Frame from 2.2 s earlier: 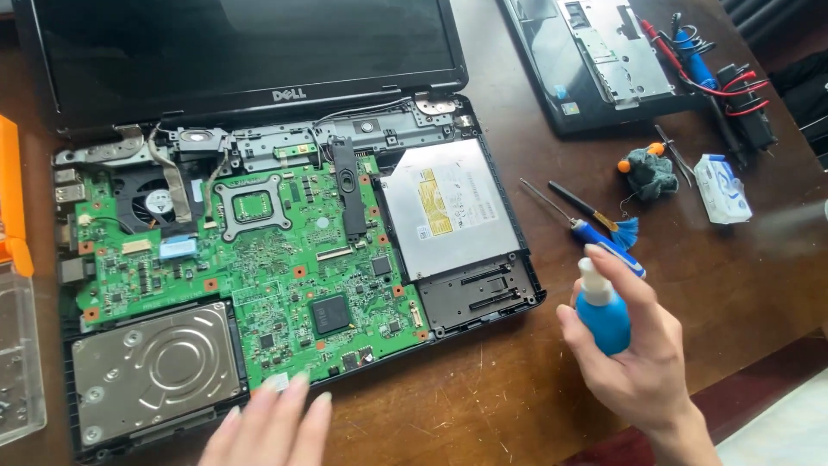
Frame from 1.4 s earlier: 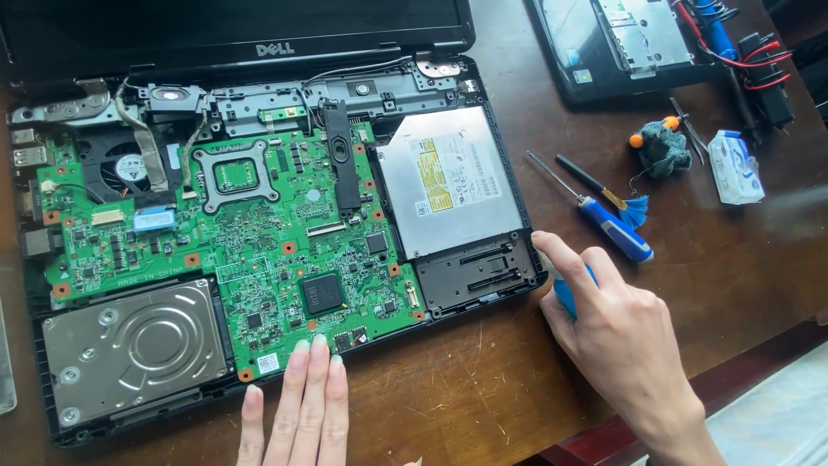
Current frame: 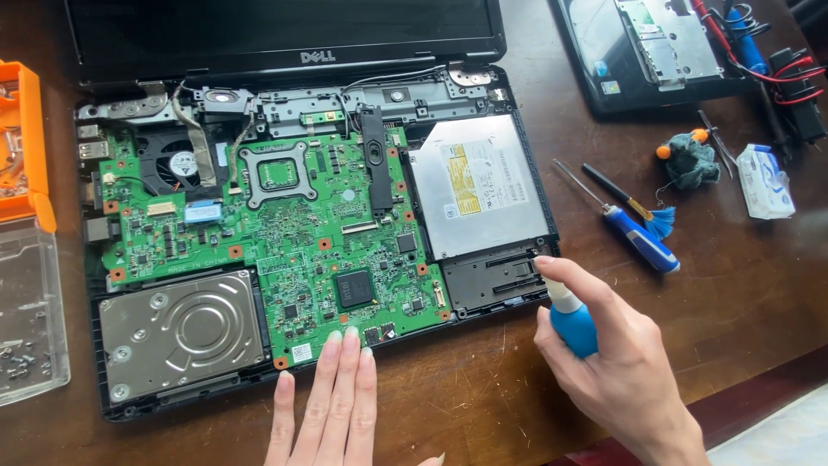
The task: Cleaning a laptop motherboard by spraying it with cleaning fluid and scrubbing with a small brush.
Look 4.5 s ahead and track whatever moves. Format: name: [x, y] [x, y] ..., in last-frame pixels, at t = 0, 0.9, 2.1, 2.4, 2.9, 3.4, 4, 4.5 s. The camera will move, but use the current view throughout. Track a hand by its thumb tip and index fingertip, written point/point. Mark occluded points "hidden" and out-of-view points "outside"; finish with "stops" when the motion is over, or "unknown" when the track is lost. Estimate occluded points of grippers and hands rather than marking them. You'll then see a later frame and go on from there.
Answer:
blue spray bottle: [572, 321] [599, 316] [629, 267] [621, 249] [626, 183] [664, 169] [706, 202] [713, 174]
left hand: [447, 464]/[364, 354] outside/[368, 350] [364, 411]/[368, 351] [365, 413]/[367, 351] [365, 414]/[368, 351] [373, 406]/[371, 353] [369, 403]/[369, 352] [370, 400]/[369, 350]
right hand: [541, 320]/[545, 265] [565, 318]/[576, 258] [586, 259]/[620, 213] [572, 235]/[608, 173] [583, 180]/[608, 103] [626, 167]/[651, 86] [666, 193]/[700, 124] [651, 160]/[717, 71]

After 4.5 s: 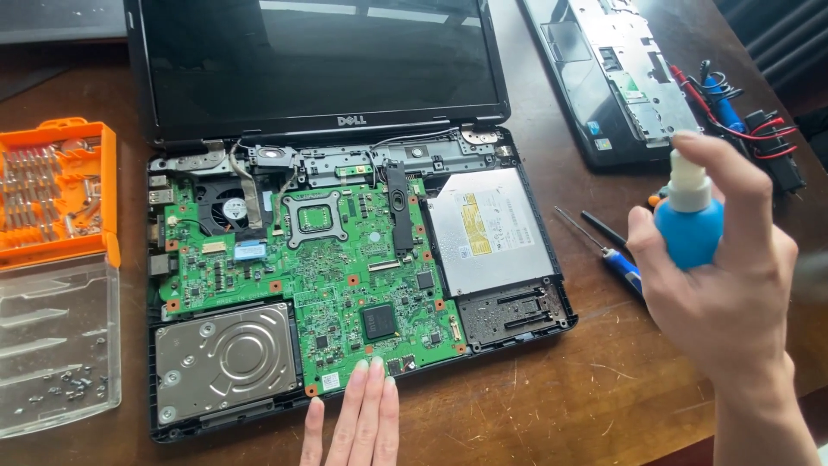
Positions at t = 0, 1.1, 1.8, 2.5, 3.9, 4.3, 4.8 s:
blue spray bottle: [688, 224] [533, 153] [488, 152] [429, 156] [300, 184] [266, 167] [218, 148]
right hand: [637, 211]/[682, 143] [522, 163]/[506, 102] [479, 163]/[458, 109] [421, 169]/[393, 114] [299, 185]/[245, 144] [271, 175]/[195, 124] [223, 157]/[124, 98]

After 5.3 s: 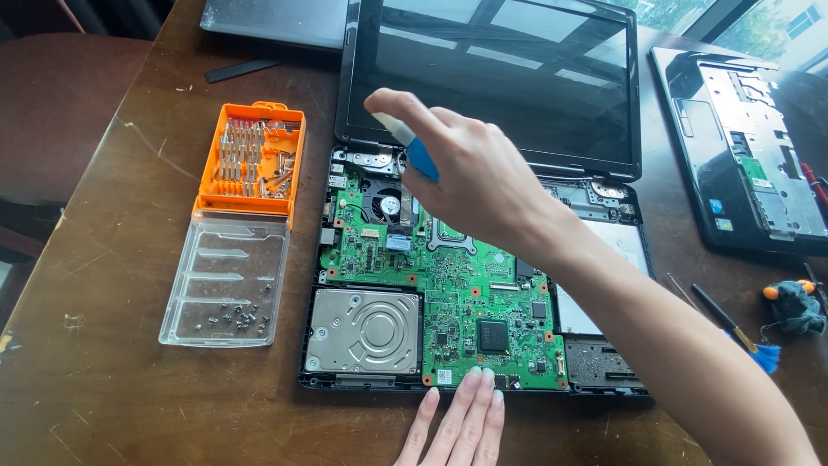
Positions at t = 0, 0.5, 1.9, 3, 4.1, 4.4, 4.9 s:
blue spray bottle: [419, 155] [562, 201] [682, 290] [713, 279] [558, 238] [602, 242] [647, 256]
long black speaker bar: [524, 268] [524, 268] [524, 268] [524, 268] [542, 245] [547, 231] [545, 234]
left hand: [496, 437]/[499, 394] [496, 437]/[499, 393] [491, 441]/[498, 390] [488, 438]/[497, 391] [491, 435]/[500, 392] [496, 439]/[500, 393] [517, 450]/[525, 412]
right hand: [412, 166]/[374, 105] [535, 197]/[528, 142] [649, 287]/[667, 231] [664, 265]/[719, 218] [531, 262]/[560, 242] [556, 255]/[584, 245] [598, 254]/[629, 192]

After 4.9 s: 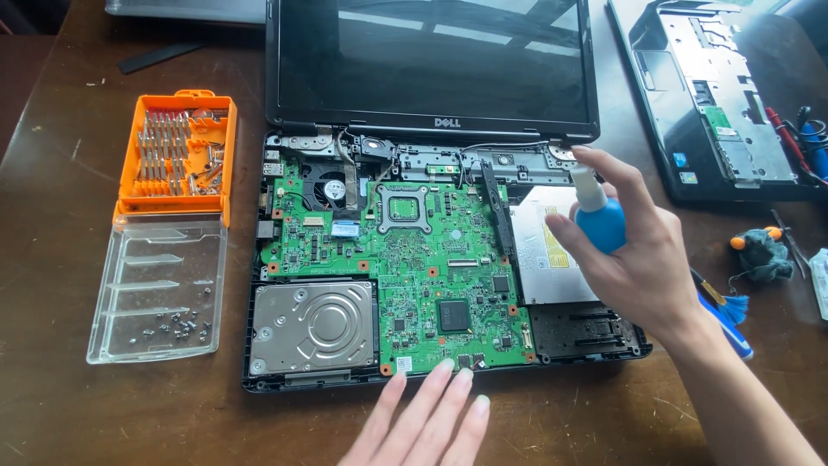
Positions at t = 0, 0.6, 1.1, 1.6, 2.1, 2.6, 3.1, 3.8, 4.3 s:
blue spray bottle: [600, 220] [667, 232] [684, 213] [695, 222] [690, 226] [712, 223] [745, 213] outside outside
long black speaker bar: [497, 207] [486, 150] [477, 104] [464, 110] [462, 111] [461, 108] [482, 116] [489, 214] [489, 214]
left hand: [475, 435]/[480, 396] [498, 226]/[472, 235] [484, 61]/[475, 90] [457, 62]/[456, 87] [455, 64]/[456, 88] [454, 59]/[449, 105] [498, 97]/[494, 104] [453, 336]/[447, 320] [390, 296]/[382, 295]
right hand: [552, 223]/[579, 154] [619, 228]/[662, 163] [640, 203]/[709, 147] [643, 204]/[719, 168] [639, 210]/[708, 170] [659, 205]/[738, 166] [693, 191]/[780, 154] [795, 115]/outside outside

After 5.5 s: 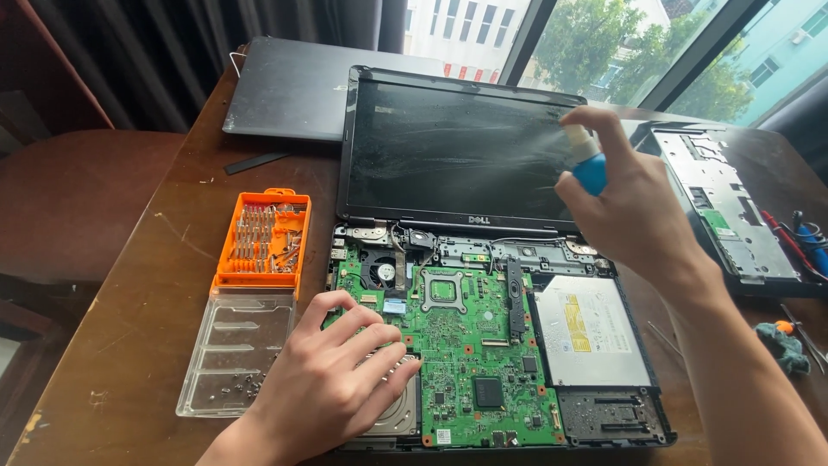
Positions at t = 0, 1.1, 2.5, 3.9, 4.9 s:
blue spray bottle: [590, 168] [592, 452] [544, 413] outside outside
left hand: [422, 363]/[398, 359] [251, 297]/[340, 245] [222, 298]/[328, 247] [284, 306]/[360, 258] [285, 309]/[358, 260]
right hand: [565, 180]/[560, 130] [543, 440]/[572, 397] [509, 401]/[506, 347] outside outside/[668, 465]

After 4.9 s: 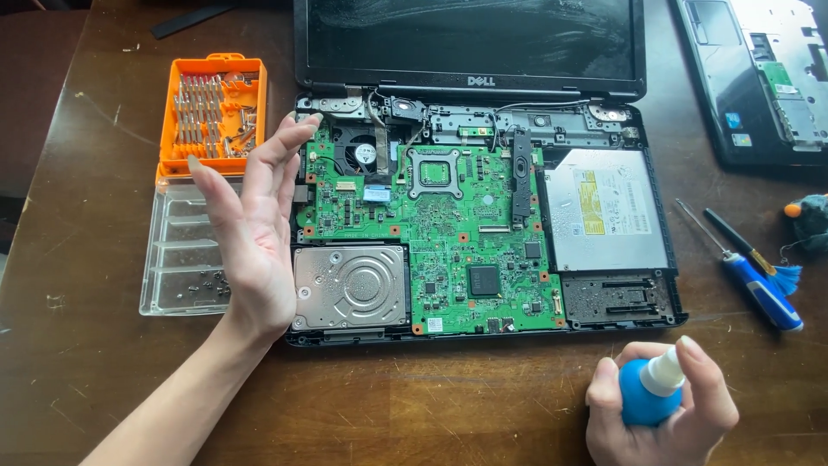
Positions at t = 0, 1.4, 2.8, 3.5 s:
blue spray bottle: [651, 388] [624, 191] [764, 108] [703, 235]
left hand: [203, 185]/[316, 128] [182, 181]/[283, 111] stops
right hand: [603, 361]/[684, 348] [553, 211]/[579, 85] [685, 121]/[725, 14] [634, 249]/[662, 132]

